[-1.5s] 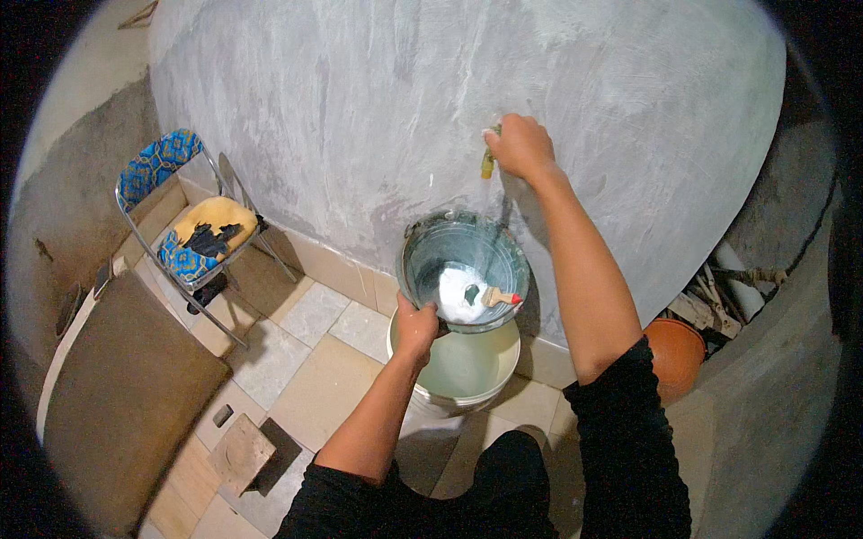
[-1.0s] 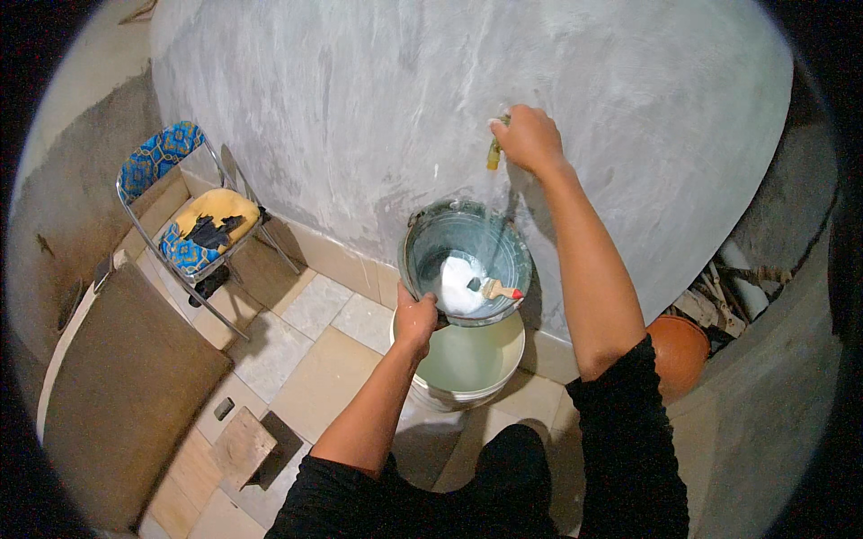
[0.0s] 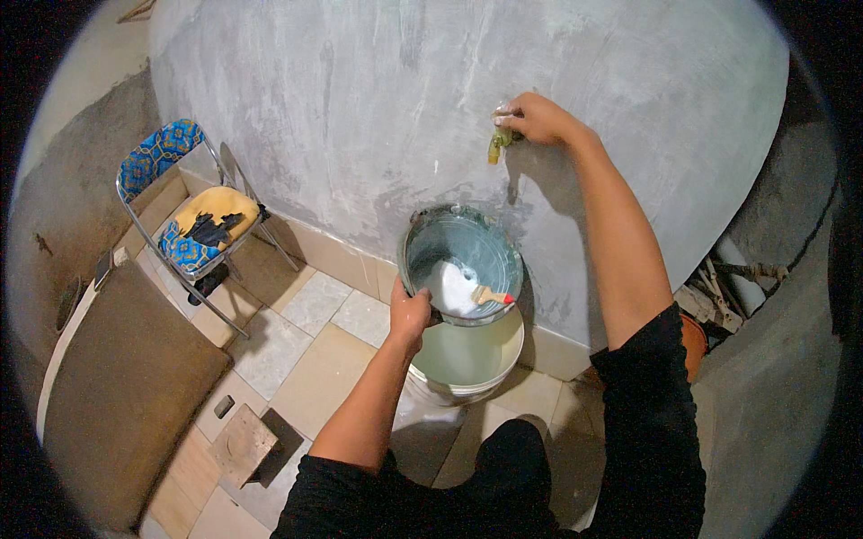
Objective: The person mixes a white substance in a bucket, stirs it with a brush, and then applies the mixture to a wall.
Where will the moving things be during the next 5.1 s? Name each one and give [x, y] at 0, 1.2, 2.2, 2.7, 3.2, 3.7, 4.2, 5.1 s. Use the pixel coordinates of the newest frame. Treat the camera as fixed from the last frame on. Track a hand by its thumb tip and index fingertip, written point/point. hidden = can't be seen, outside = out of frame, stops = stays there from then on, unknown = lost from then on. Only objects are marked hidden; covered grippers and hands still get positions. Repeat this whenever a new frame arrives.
grey-green paint-stained bucket: [461, 265] [436, 279] [401, 319] [401, 319] [404, 321] [408, 324] [413, 325] [415, 329]
wooden paintbrush with red tip: [487, 295] [451, 312] [413, 296] [410, 303] [398, 323] [400, 315] [411, 304] [418, 305]
left hand: [428, 290]/[418, 269] [399, 305]/[391, 277] [338, 331]/[334, 324] [342, 316]/[338, 303] [348, 315]/[342, 292] [355, 309]/[354, 284] [366, 311]/[362, 279] [368, 318]/[365, 285]
right hand: [498, 122]/[504, 123] [465, 322]/[466, 315] [429, 295]/[430, 272] [419, 299]/[417, 288] [404, 317]/[404, 311] [407, 314]/[406, 307] [418, 309]/[418, 302] [424, 306]/[427, 301]

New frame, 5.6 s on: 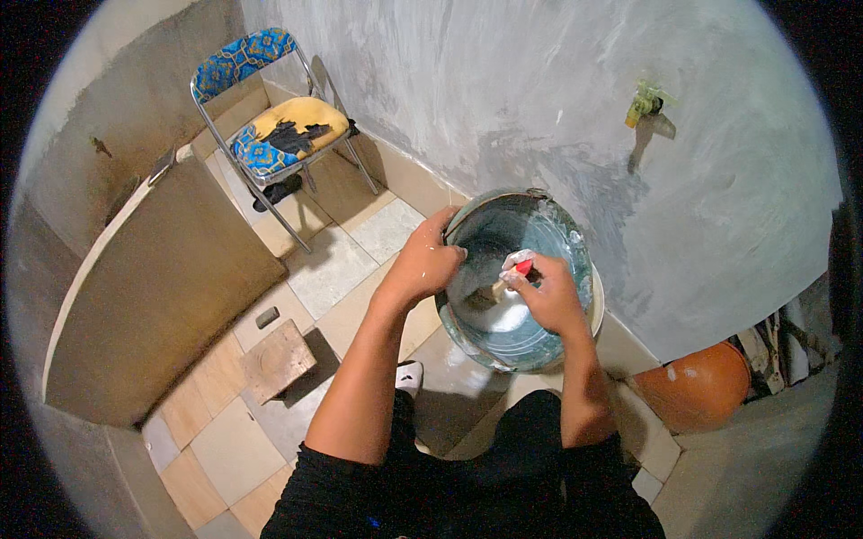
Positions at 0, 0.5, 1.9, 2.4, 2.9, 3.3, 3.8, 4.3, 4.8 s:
grey-green paint-stained bucket: [512, 280] [493, 272] [491, 267] [494, 271] [493, 272] [497, 269] [496, 269] [499, 269] [491, 270]
wooden paintbrush with red tip: [502, 284] [489, 269] [509, 245] [509, 271] [500, 283] [507, 282] [510, 271] [515, 260] [500, 239]
left hand: [463, 253]/[467, 217] [434, 254]/[442, 222] [423, 247]/[423, 222] [421, 245]/[421, 220] [424, 240]/[422, 214] [427, 238]/[429, 211] [427, 242]/[427, 219] stops
right hand: [513, 273]/[512, 267] [498, 267]/[501, 259] [507, 240]/[515, 240] [509, 255]/[514, 254] [498, 267]/[504, 265] [509, 270]/[514, 269] [518, 263]/[520, 258] [519, 257]/[520, 253] [514, 242]/[518, 241]

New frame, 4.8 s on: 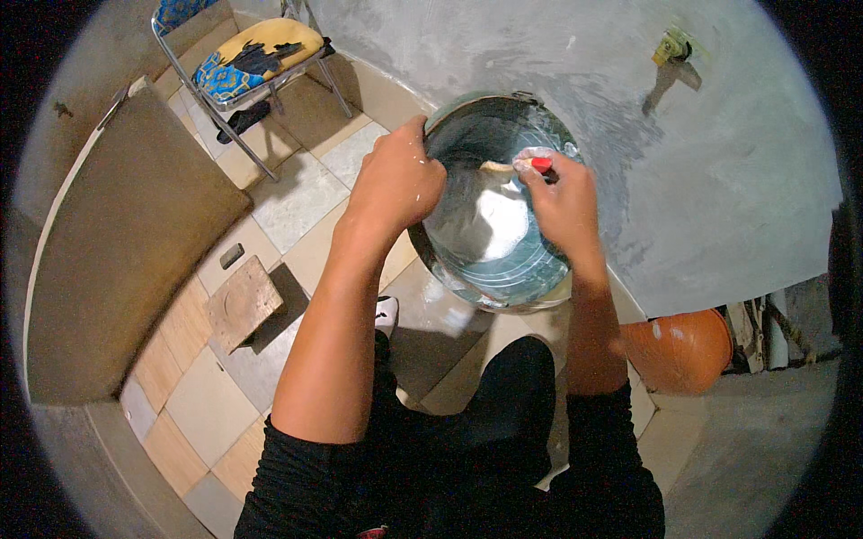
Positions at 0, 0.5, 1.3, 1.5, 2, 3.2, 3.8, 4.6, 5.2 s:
grey-green paint-stained bucket: [495, 202] [498, 201] [498, 199] [487, 197] [491, 201] [498, 198] [503, 204] stops
wooden paintbrush with red tip: [507, 167] [494, 178] [482, 203] [491, 163] [483, 168] [481, 215] [482, 250] [498, 177] [486, 169]
left hand: [420, 163]/[417, 135] [421, 159]/[420, 136] [417, 163]/[408, 127] [410, 165]/[404, 128] [415, 166]/[409, 125] [421, 156]/[422, 123] [424, 164]/[422, 126] [440, 157]/[445, 119] [432, 157]/[435, 120]
right hand: [524, 171]/[527, 172] [503, 160]/[505, 165] [483, 198]/[490, 200] [512, 142]/[512, 146] [479, 162]/[488, 164] [486, 223]/[479, 210] [485, 264]/[478, 251] [507, 162]/[506, 162] [494, 164]/[496, 163]

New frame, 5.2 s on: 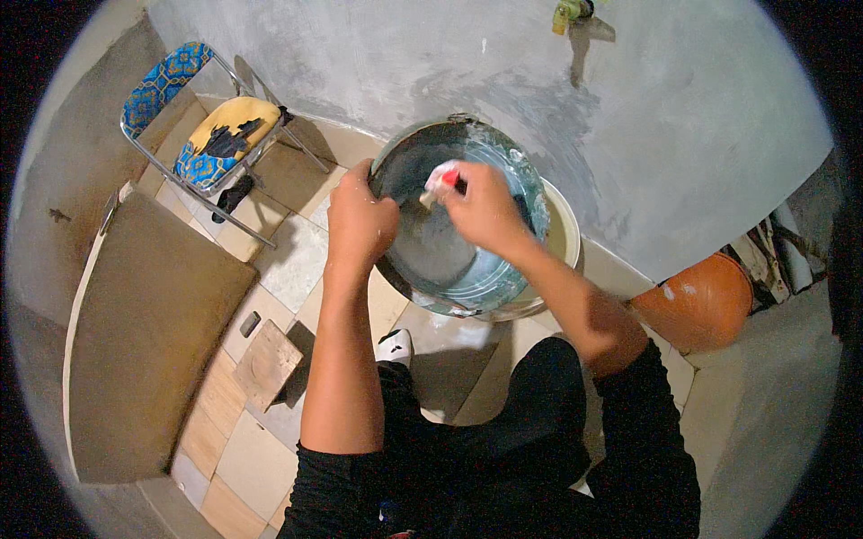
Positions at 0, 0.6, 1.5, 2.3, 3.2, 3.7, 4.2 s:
grey-green paint-stained bucket: [458, 217] [452, 217] [459, 233] [472, 232] [471, 233] [468, 232] [464, 229]
wooden paintbrush with red tip: [433, 194] [458, 186] [433, 226] [462, 209] [445, 231] [447, 215] [438, 251]
left hand: [380, 199]/[377, 165] [379, 199]/[375, 162] [388, 219]/[383, 181] [393, 210]/[392, 177] [391, 212]/[388, 177] [392, 215]/[388, 177] [389, 210]/[388, 168]
right hand: [438, 187]/[442, 186] [458, 191]/[461, 189] [430, 215]/[443, 210] [452, 199]/[464, 197] [443, 218]/[452, 218] [441, 215]/[449, 212] [438, 241]/[441, 232]

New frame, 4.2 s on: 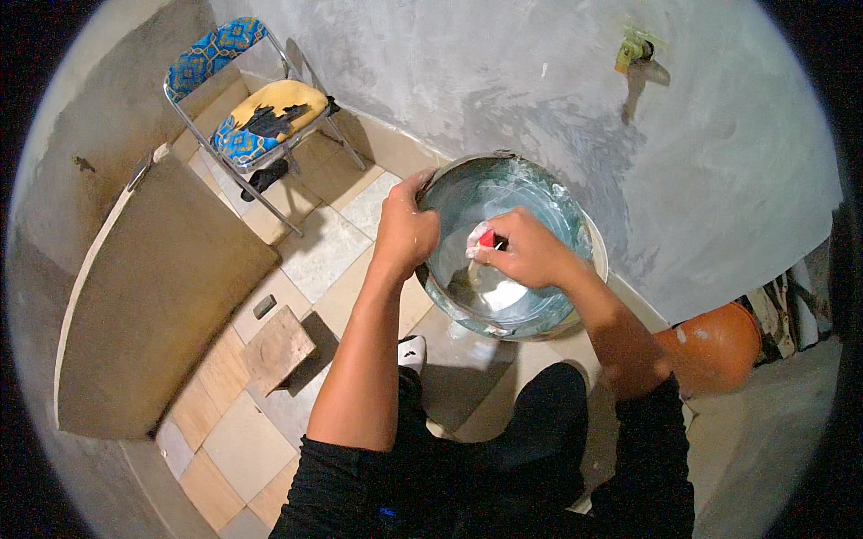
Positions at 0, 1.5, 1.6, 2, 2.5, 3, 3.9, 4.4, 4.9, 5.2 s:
wooden paintbrush with red tip: [476, 263] [487, 233] [488, 227] [499, 271] [469, 232] [511, 211] [483, 264] [483, 262] [514, 249] [484, 248]
left hand: [433, 216]/[436, 174] [440, 204]/[452, 157] [439, 206]/[449, 159] [434, 211]/[440, 166] [433, 209]/[437, 162] [432, 207]/[439, 159] [430, 206]/[439, 161] [428, 206]/[440, 159] [427, 210]/[435, 163] [428, 205]/[439, 157]
right hand: [477, 253]/[481, 244] [496, 217]/[500, 220] [499, 213]/[503, 215] [499, 258]/[509, 261] [479, 227]/[481, 221] [503, 216]/[508, 215] [490, 247]/[493, 244] [495, 256]/[490, 247] [512, 251]/[515, 243] [484, 233]/[487, 240]

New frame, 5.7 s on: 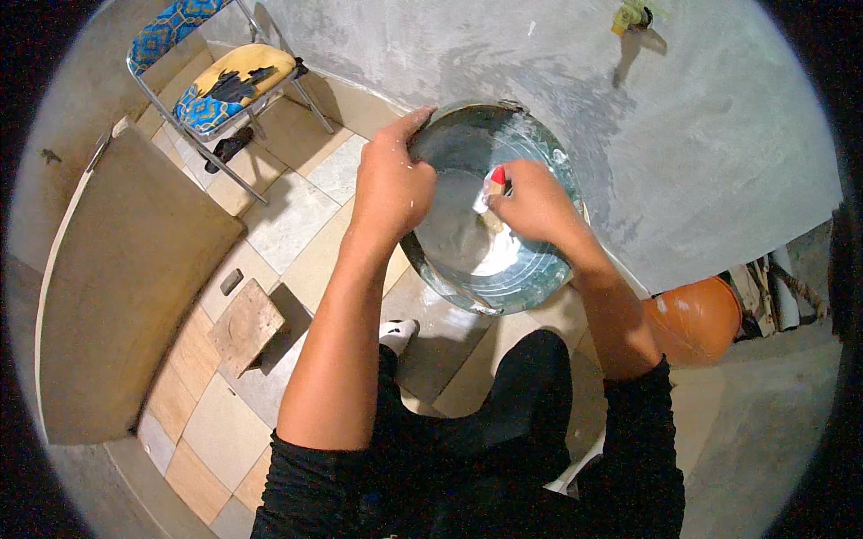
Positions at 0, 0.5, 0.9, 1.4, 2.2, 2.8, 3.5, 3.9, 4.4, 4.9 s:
wooden paintbrush with red tip: [492, 205] [467, 210] [485, 176] [503, 219] [486, 173] [478, 175] [498, 169] [477, 229] [513, 201] [469, 177]
right hand: [492, 195]/[499, 186] [469, 223]/[466, 211] [494, 183]/[497, 174] [506, 215]/[508, 208] [493, 184]/[496, 177] [470, 189]/[478, 179] [512, 183]/[517, 177] [476, 222]/[488, 229] [512, 207]/[517, 204] [472, 178]/[472, 180]

